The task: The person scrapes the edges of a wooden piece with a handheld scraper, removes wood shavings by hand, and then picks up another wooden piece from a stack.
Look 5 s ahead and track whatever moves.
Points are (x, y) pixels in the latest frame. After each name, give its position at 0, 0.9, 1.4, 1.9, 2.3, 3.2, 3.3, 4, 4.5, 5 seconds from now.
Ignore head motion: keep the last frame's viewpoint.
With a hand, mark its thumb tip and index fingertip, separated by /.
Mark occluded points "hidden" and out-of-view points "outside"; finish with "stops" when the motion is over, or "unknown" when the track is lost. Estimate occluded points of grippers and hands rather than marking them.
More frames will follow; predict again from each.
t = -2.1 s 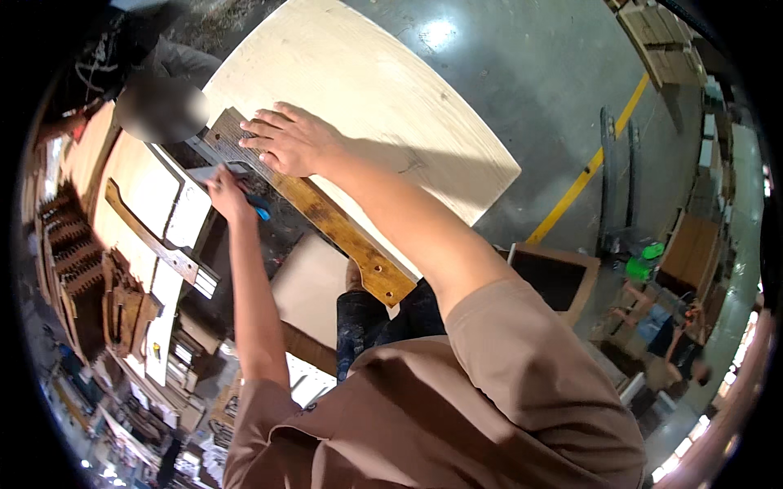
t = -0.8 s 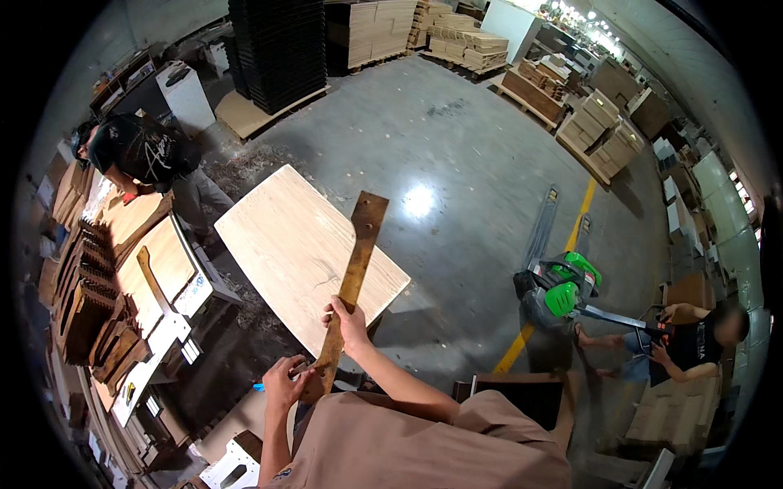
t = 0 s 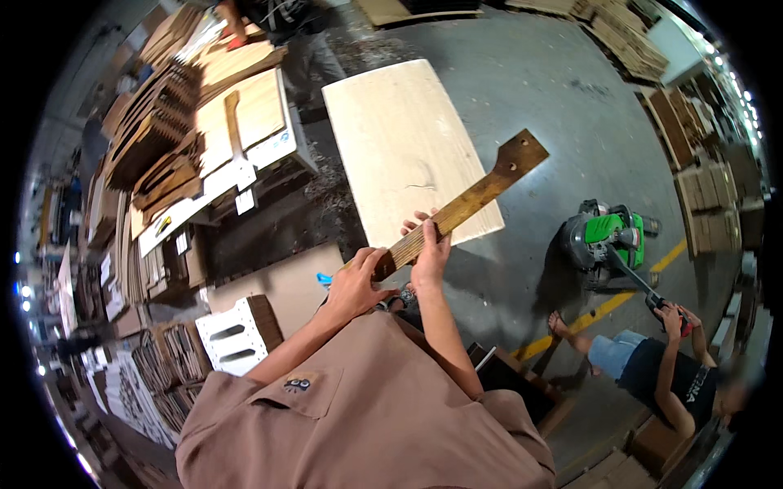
brown wooden piece with flared ends: (455, 211) (302, 188) (287, 183) (260, 205) (226, 243) (241, 223) (244, 219) (233, 143) (231, 137) (239, 141)
blue-handled scraper: (349, 286) (293, 274) (271, 273) (264, 288) (255, 313) (230, 300) (225, 294) (223, 199) (231, 203) (242, 199)
left hand: (393, 292)/(383, 252) (316, 259)/(299, 242) (294, 258)/(278, 240) (281, 267)/(266, 256) (263, 287)/(251, 285) (252, 285)/(233, 270) (248, 279)/(231, 264) (234, 167)/(220, 173) (245, 177)/(234, 184) (253, 178)/(240, 185)
right hand: (427, 220)/(432, 210) (372, 202)/(387, 181) (375, 203)/(385, 181) (381, 202)/(389, 182) (331, 198)/(333, 182) (258, 213)/(242, 214) (269, 208)/(253, 204) (245, 151)/(250, 151) (242, 159)/(246, 157) (267, 162)/(264, 136)

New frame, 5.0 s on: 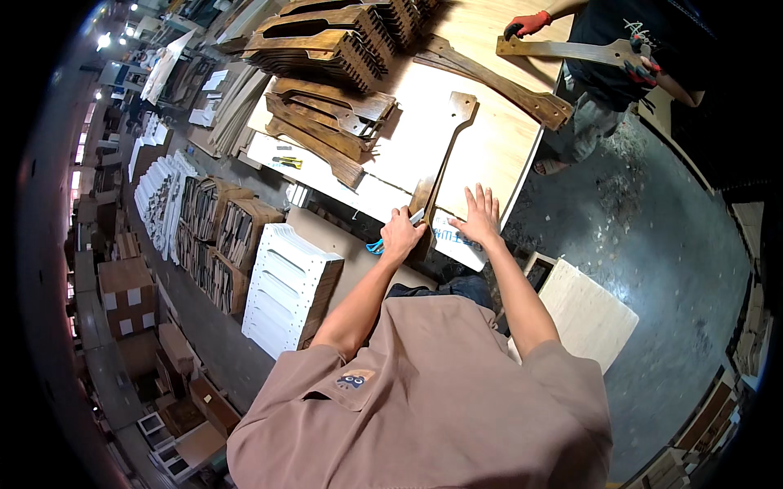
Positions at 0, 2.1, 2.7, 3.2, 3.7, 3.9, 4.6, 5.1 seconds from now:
blue-handled scraper: (396, 233) (332, 220) (386, 271) (294, 285) (313, 323) (328, 334) (374, 347) (428, 369)
brown wooden piece with flared ends: (314, 147) (307, 166) (363, 171) (344, 273) (363, 346) (381, 357) (440, 383) (491, 412)
left hand: (424, 225)/(405, 211) (339, 206)/(343, 213) (397, 264)/(392, 263) (267, 262)/(269, 241) (290, 291)/(282, 276) (315, 299)/(307, 281) (394, 324)/(395, 309) (457, 354)/(455, 353)
right hand: (449, 222)/(468, 186) (445, 229)/(459, 186) (390, 206)/(383, 209) (394, 307)/(414, 304) (390, 372)/(415, 357) (409, 384)/(435, 370) (455, 406)/(472, 397) (498, 424)/(515, 420)

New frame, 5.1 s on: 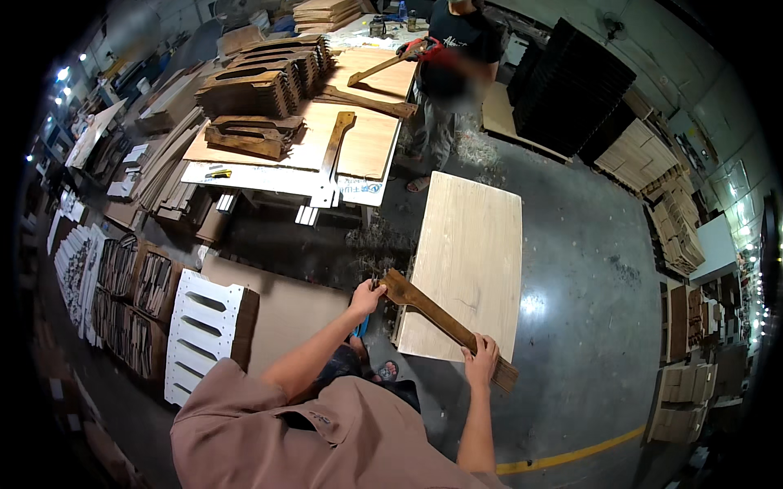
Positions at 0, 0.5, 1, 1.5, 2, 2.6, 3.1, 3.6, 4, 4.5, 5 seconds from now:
blue-handled scraper: (365, 315) (372, 301) (364, 308) (348, 331) (372, 299) (359, 313) (369, 318) (374, 317) (364, 318) (379, 303) (373, 293)
brown wooden piece with flared ends: (445, 323) (447, 326) (450, 330) (448, 329) (449, 328) (457, 337) stops
left hand: (385, 284)/(383, 287) (386, 293)/(380, 288) (388, 303)/(382, 289) (363, 306)/(363, 311) (385, 296)/(380, 289) (364, 314)/(359, 313) (384, 318)/(375, 318) (379, 319)/(371, 318) (370, 317)/(362, 316) (394, 299)/(390, 298) (387, 291)/(382, 289)
right hand: (463, 349)/(476, 334) (461, 346)/(477, 335) (464, 348)/(481, 338) (463, 349)/(483, 336) (413, 314)/(429, 299) (442, 299)/(466, 290) (440, 300)/(463, 288) (440, 301)/(462, 289) (441, 301)/(464, 288) (439, 301)/(461, 290) (410, 316)/(424, 296)

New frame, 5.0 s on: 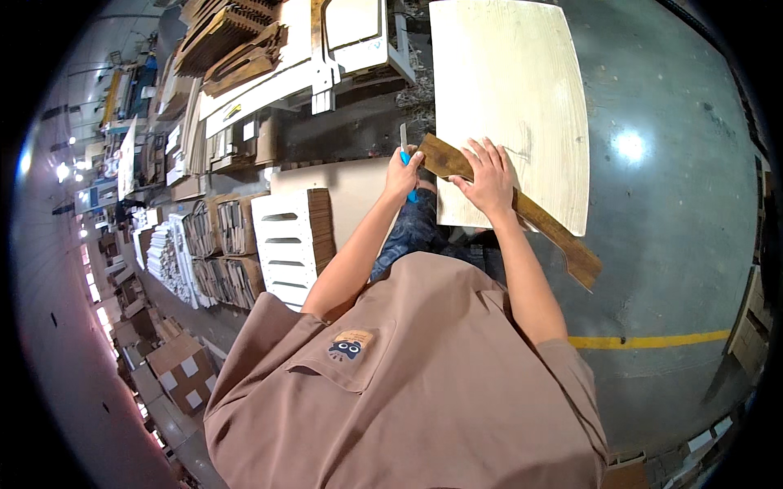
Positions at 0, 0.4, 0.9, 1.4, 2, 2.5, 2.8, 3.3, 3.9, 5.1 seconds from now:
blue-handled scraper: (406, 159) (404, 159) (406, 178) (405, 187) (398, 197) (410, 222) (412, 219) (418, 213) (422, 230) (411, 196)
brown wooden piece with flared ends: (514, 200) (515, 200) (519, 197) (513, 196) (492, 130) (456, 117) (434, 119) (448, 111) (448, 123) (449, 128)
left hand: (421, 152)/(417, 151) (420, 152)/(415, 153) (420, 168)/(418, 170) (416, 178)/(411, 177) (410, 185)/(403, 201) (422, 210)/(420, 207) (425, 209)/(422, 200) (431, 204)/(426, 195) (424, 241)/(419, 219) (411, 208)/(421, 185)
right hand: (451, 177)/(464, 149) (451, 176)/(463, 147) (455, 188)/(462, 156) (475, 198)/(475, 163) (459, 160)/(461, 151) (434, 153)/(430, 123) (422, 143)/(419, 115) (430, 120)/(434, 87) (435, 111)/(439, 79) (435, 117)/(442, 83)

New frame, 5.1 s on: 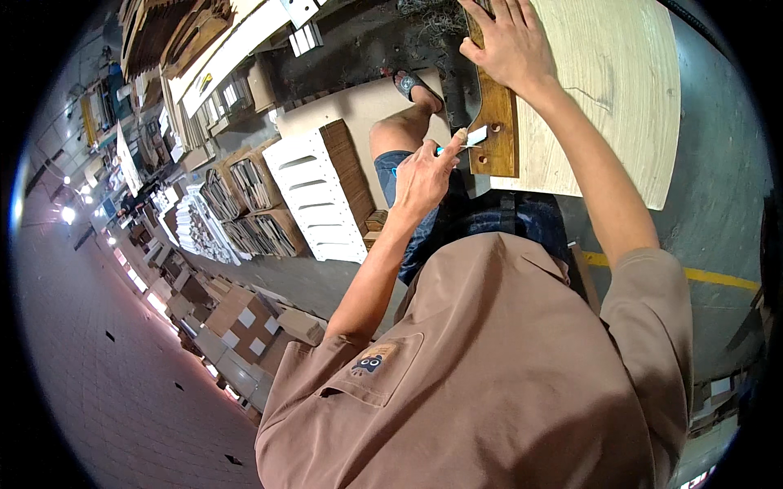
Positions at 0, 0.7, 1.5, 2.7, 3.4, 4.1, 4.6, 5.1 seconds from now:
blue-handled scraper: (450, 147) (458, 122) (455, 119) (447, 31) (450, 13) outside outside outside
brown wooden piece with flared ends: (492, 55) (489, 39) (493, 63) (488, 28) (482, 18) (478, 13) (476, 12) (482, 20)
left hand: (452, 161)/(461, 131) (465, 134)/(480, 109) (463, 132)/(474, 103) (462, 35)/(458, 9) (462, 13)/outside outside outside outside
right hand: (468, 41)/outside (471, 47)/outside (470, 143)/(512, 97) (464, 122)/(510, 79) (478, 63)/(508, 18) (474, 63)/(506, 19) (474, 63)/(504, 20) (490, 69)/(509, 20)

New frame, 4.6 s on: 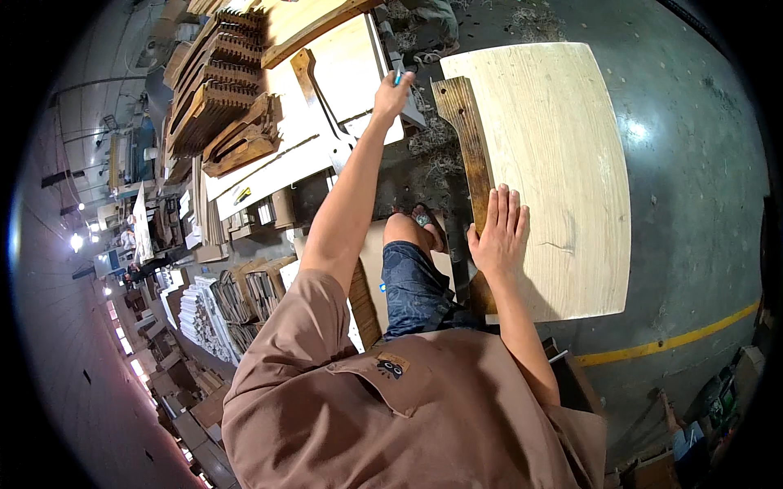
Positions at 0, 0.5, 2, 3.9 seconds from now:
blue-handled scraper: (398, 78) (406, 97) (424, 215) (431, 212)
left hand: (413, 77)/(399, 76) (427, 94)/(416, 84) (433, 223)/(424, 216) (431, 191)/(441, 197)

